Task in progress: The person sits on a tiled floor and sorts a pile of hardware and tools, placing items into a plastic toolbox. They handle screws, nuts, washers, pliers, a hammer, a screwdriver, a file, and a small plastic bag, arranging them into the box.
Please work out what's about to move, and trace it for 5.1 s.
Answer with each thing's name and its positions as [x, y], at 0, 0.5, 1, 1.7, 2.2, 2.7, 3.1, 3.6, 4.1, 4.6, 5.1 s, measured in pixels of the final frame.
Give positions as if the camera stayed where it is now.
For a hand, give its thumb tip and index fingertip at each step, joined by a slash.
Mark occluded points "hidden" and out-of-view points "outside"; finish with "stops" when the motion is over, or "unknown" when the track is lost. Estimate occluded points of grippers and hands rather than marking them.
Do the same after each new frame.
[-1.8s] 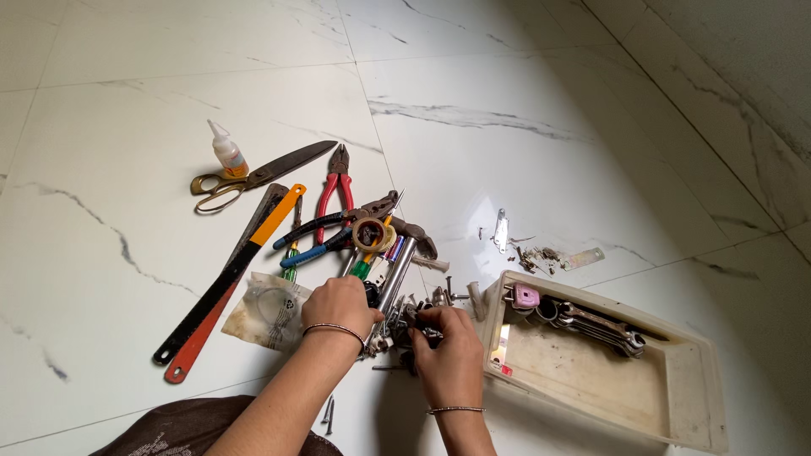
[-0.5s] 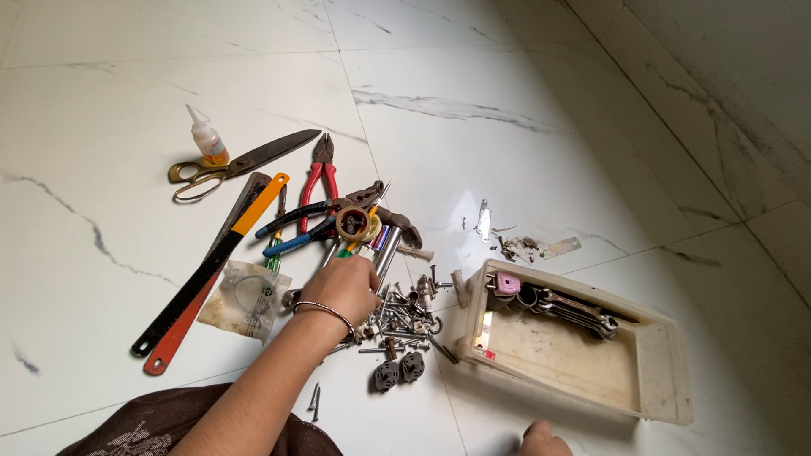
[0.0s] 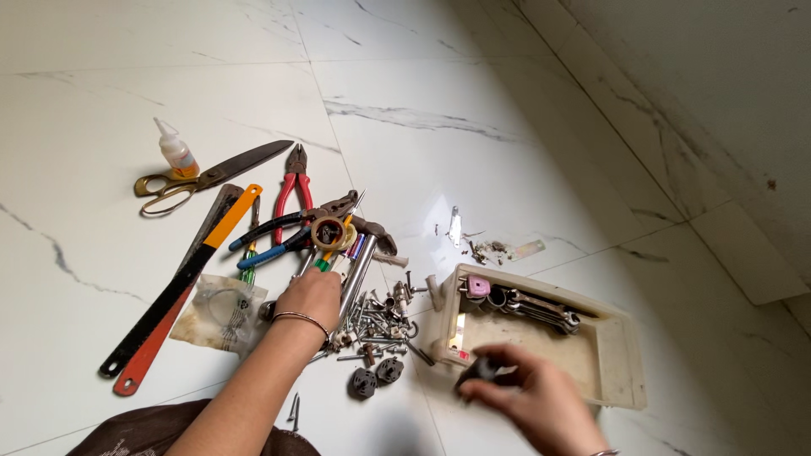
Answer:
dark cylindrical knob: [479, 372] [515, 301] [509, 289] stops
black plastic switch part: hidden hidden hidden hidden hidden [417, 285] [419, 287] [417, 279] [507, 297] [480, 334] [464, 341]
left hand: [324, 299]/[331, 293] [324, 294]/[334, 293] [327, 299]/[335, 293] [332, 303]/[335, 293] [346, 296]/[342, 284] [412, 283]/[416, 274] [410, 280]/[416, 272] [418, 286]/[424, 272] [433, 307]/[436, 281] [430, 336]/[432, 311] [431, 329]/[430, 306]
right hand: [473, 389]/[482, 366] [521, 311]/[536, 292] [502, 300]/[515, 276] [502, 301]/[517, 291] [538, 290]/[547, 278] [421, 301]/[422, 273] [419, 307]/[424, 273] [428, 295]/[426, 272] [516, 297]/[518, 290] [468, 339]/[476, 336] [469, 335]/[469, 333]

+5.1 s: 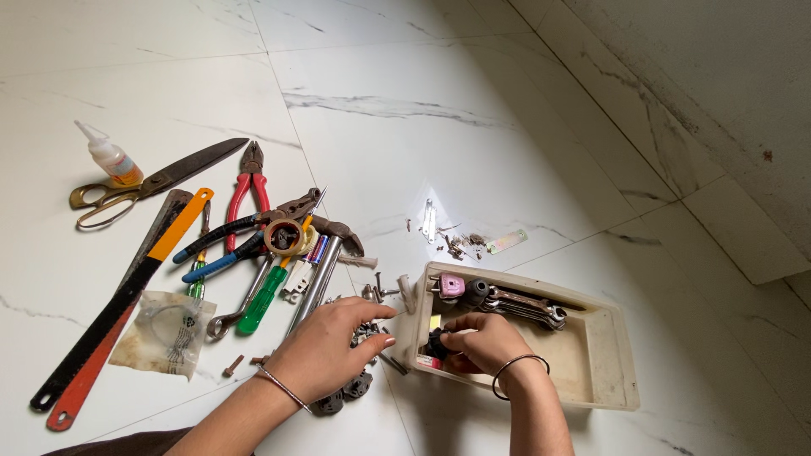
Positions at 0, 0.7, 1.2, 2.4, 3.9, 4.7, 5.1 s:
black plastic switch part: [437, 342] [434, 347] [439, 347] [426, 350] [448, 355] [422, 351] [422, 351]
round dark rotary switch: [357, 384] [357, 384] [358, 386] [374, 388] hidden [440, 316] hidden
left hand: [390, 337]/[393, 310] [383, 337]/[384, 310] [365, 382]/[358, 359] [368, 405]/[376, 405] [440, 314]/[431, 315] [346, 386]/[359, 376] [397, 320]/[382, 295]
right hand: [442, 336]/[443, 333] [437, 336]/[443, 333] [451, 329]/[459, 332] [434, 340]/[441, 335] [445, 327]/[445, 321] [481, 313]/[474, 312] [448, 297]/[431, 300]

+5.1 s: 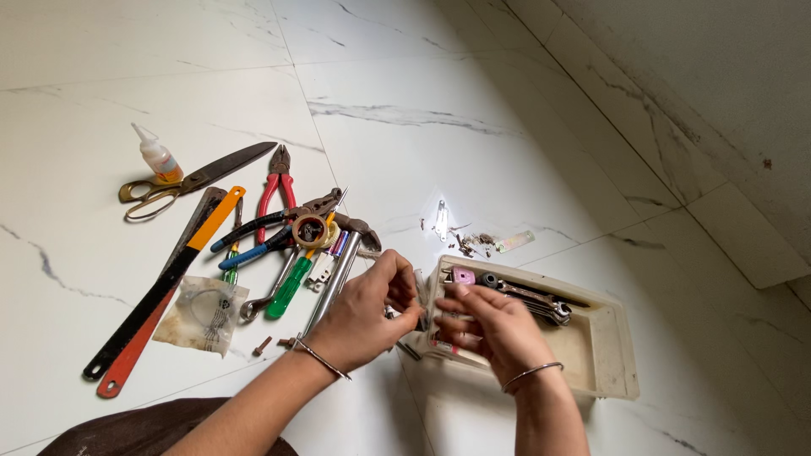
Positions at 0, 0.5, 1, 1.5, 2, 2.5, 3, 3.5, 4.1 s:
round dark rotary switch: hidden [406, 323] [406, 275] [424, 287] [426, 269] [429, 270] [436, 272] [430, 276] [491, 309]
left hand: [419, 309]/[406, 286] [404, 350]/[412, 304] [405, 289]/[407, 262] [421, 303]/[429, 270] [414, 283]/[418, 265] [411, 284]/[416, 248] [416, 285]/[422, 244] [414, 276]/[417, 267] [418, 273]/[423, 275]
right hand: [465, 292]/[448, 295] [454, 297]/[442, 294] [447, 284]/[442, 271] [436, 280]/[438, 268] [445, 273]/[436, 257] [424, 278]/[437, 255] [428, 278]/[457, 255] [421, 294]/[432, 253] [476, 326]/[493, 297]

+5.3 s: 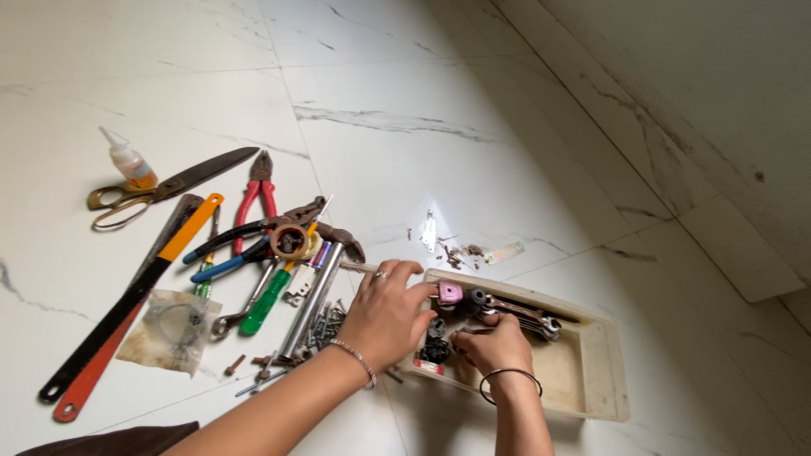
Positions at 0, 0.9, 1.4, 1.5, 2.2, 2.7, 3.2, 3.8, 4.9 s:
round dark rotary switch: [476, 328] [481, 320] [446, 295] [442, 294] [443, 298] stops
small pink plastic block: [450, 293] [441, 271] [435, 258] [434, 258] [443, 301] [443, 337] [429, 349] stops
left hand: [432, 318]/[430, 294] [447, 302]/[440, 293] [429, 263]/[422, 261] [427, 263]/[419, 261] [432, 307]/[425, 305] [422, 321]/[426, 315] [416, 315]/[422, 309] [414, 311]/[421, 307] [419, 330]/[414, 311]
right hand: [455, 337]/[487, 325] [471, 328]/[499, 311] [439, 304]/[454, 279] [440, 302]/[454, 275] [446, 310]/[442, 286] [440, 354]/[441, 337] [425, 357]/[435, 345] [428, 348]/[434, 350] [424, 352]/[423, 344]

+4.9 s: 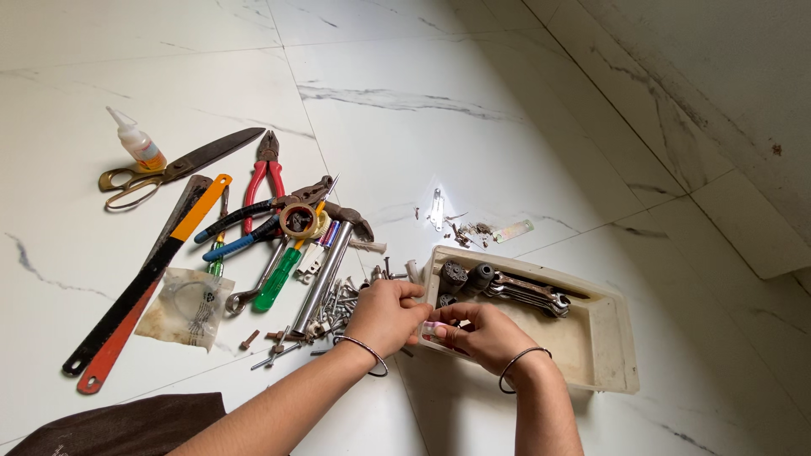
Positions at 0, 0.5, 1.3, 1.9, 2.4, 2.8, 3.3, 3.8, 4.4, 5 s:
dark gray pronged coupler: [298, 220] [298, 220] [298, 220] [298, 220] [298, 220] [298, 220] [298, 220] [298, 220] [298, 220] [316, 237]
brown tape roll: [298, 220] [298, 220] [298, 220] [298, 220] [298, 220] [298, 220] [298, 220] [298, 220] [293, 227] [348, 262]
green-handled screwdriver: [283, 267] [283, 267] [283, 267] [283, 267] [283, 267] [283, 267] [283, 267] [283, 267] [283, 267] [299, 303]
left hand: [425, 307]/[421, 289] [423, 306]/[419, 284] [424, 303]/[420, 284] [425, 303]/[420, 285] [422, 278]/[407, 268] [417, 281]/[409, 274] [337, 222]/[342, 223] [249, 280]/[256, 265] [256, 220]/[265, 208] [192, 194]/[206, 186]
right hand: [432, 328]/[430, 321] [434, 326]/[433, 322] [431, 321]/[429, 319] [431, 324]/[429, 321] [464, 300]/[460, 298] [456, 308]/[449, 300] [458, 286]/[460, 282] [315, 337]/[316, 304] [301, 251]/[318, 212] [336, 279]/[358, 238]

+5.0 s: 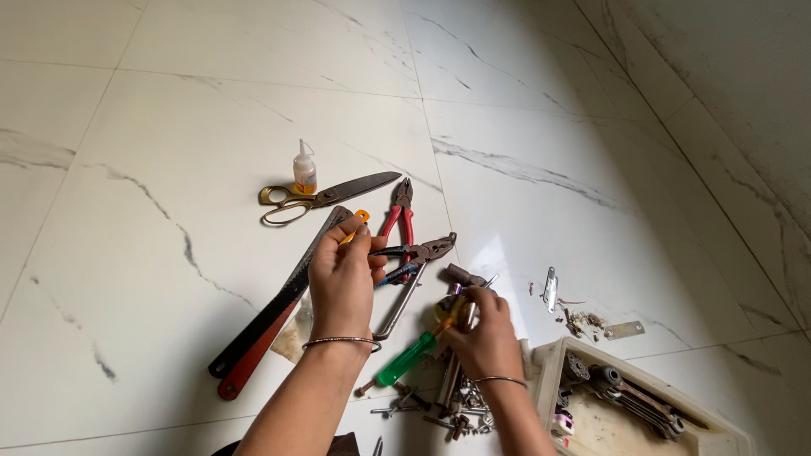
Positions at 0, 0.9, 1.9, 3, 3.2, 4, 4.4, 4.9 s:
dark gray pronged coupler: [445, 287] [476, 321] [521, 351] [511, 347] [505, 346] [510, 353] [520, 359] [520, 365]
brown tape roll: [464, 313] [480, 371] hidden hidden hidden hidden hidden hidden
left hand: [363, 231]/[369, 224] [458, 307]/[453, 293] [509, 345]/[517, 343] [504, 343]/[509, 338] [498, 342]/[501, 336] [486, 338]/[498, 338] [501, 346]/[516, 326] [509, 357]/[524, 345]
right hand: [444, 326]/[468, 290] [470, 335]/[482, 311] [520, 367]/[528, 339] [519, 359]/[524, 342] [516, 355]/[519, 343] [515, 359]/[504, 333] [523, 369]/[510, 343] [522, 367]/[504, 353]

